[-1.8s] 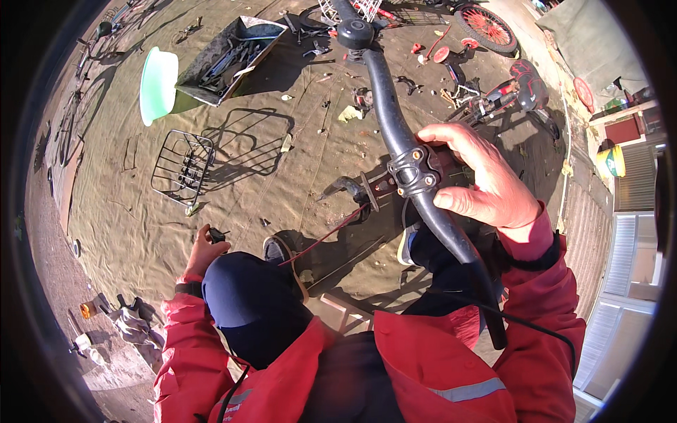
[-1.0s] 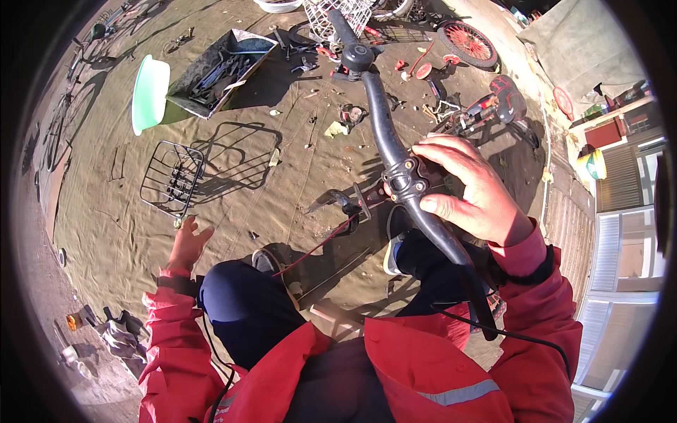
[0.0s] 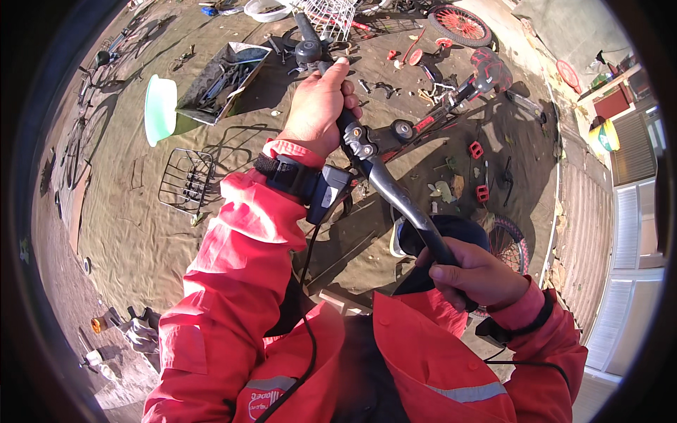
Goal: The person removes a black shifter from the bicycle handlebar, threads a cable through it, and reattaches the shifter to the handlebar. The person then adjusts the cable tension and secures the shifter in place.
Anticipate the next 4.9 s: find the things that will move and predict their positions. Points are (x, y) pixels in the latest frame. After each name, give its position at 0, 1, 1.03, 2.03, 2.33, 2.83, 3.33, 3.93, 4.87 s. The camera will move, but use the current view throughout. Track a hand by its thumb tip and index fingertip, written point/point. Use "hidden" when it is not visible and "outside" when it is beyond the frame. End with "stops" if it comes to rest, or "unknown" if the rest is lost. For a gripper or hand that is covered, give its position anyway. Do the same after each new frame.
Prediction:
red and black bicycle with black handlebar: (361, 143) (355, 139) (355, 140) (487, 167) (515, 187) (518, 202) (517, 208) (427, 164) (365, 132)
small dark bolt: (262, 224) (262, 224) (262, 224) (262, 224) hidden hidden hidden hidden (331, 139)
left hand: (344, 61)/(342, 73) (343, 57)/(348, 73) (339, 57)/(347, 76) (263, 240)/(264, 235) (268, 245)/(273, 236) (267, 241)/(269, 236) (265, 241)/(266, 237) (227, 187)/(231, 183) (315, 136)/(324, 142)
right hand: (432, 271)/(425, 265) (423, 269)/(420, 263) (423, 269)/(420, 263) (475, 300)/(480, 293) (477, 319)/(478, 308) (470, 312)/(476, 302) (467, 314)/(473, 305) (440, 281)/(446, 270) (438, 238)/(422, 237)

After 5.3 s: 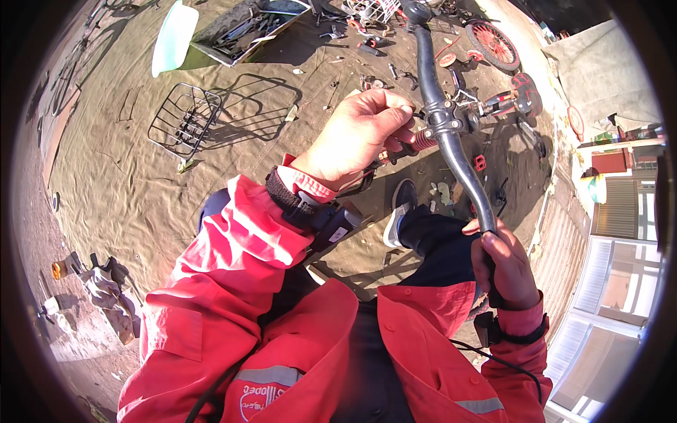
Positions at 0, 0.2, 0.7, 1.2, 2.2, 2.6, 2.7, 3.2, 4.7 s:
left hand: (407, 109)/(410, 114) (411, 109)/(415, 115) (416, 113)/(409, 120) (414, 124)/(405, 116) (413, 122)/(408, 112) (409, 121)/(406, 113) (409, 120)/(407, 112) (412, 121)/(403, 118) (413, 117)/(401, 115)

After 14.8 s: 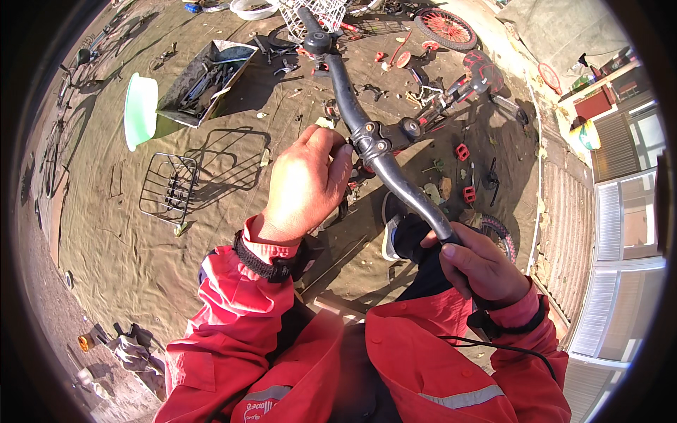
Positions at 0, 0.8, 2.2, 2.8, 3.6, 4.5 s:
red and black bicycle with black handlebar: (369, 141) (370, 141) (395, 140) (478, 149) (486, 162) (380, 140)
black folding hex key set: hidden hidden hidden (242, 274) (243, 282) (132, 220)
left hand: (345, 155)/(338, 147) (342, 151)/(338, 146) (161, 183)/(163, 182) (243, 274)/(232, 269) (241, 283)/(233, 273) (121, 225)/(113, 206)
right hand: (448, 244)/(427, 244) (448, 244)/(426, 244) (458, 244)/(443, 246) (484, 265)/(493, 261) (479, 281)/(480, 270) (445, 246)/(437, 243)

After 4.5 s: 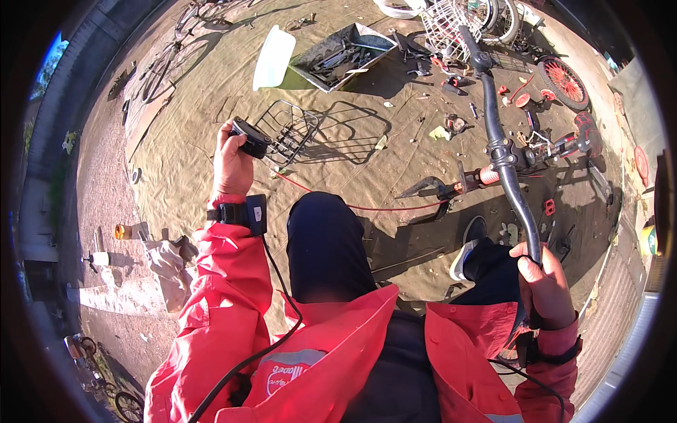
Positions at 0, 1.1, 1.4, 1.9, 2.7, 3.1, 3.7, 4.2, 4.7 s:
black folding hex key set: (251, 139) (418, 168) (442, 166) (440, 161) (441, 150) (445, 148) (441, 164) (438, 158) (444, 140)
left hand: (239, 138)/(236, 120) (426, 138)/(428, 151) (453, 132)/(451, 150) (453, 125)/(450, 143) (459, 163)/(456, 132) (439, 147)/(475, 128) (465, 134)/(453, 144) (460, 125)/(451, 143) (450, 159)/(452, 124)
right hand: (522, 261)/(515, 258) (528, 251)/(503, 250) (526, 252)/(504, 250) (523, 253)/(504, 250) (522, 253)/(505, 251) (521, 254)/(504, 249) (525, 253)/(505, 250) (523, 254)/(503, 248) (524, 251)/(499, 243)

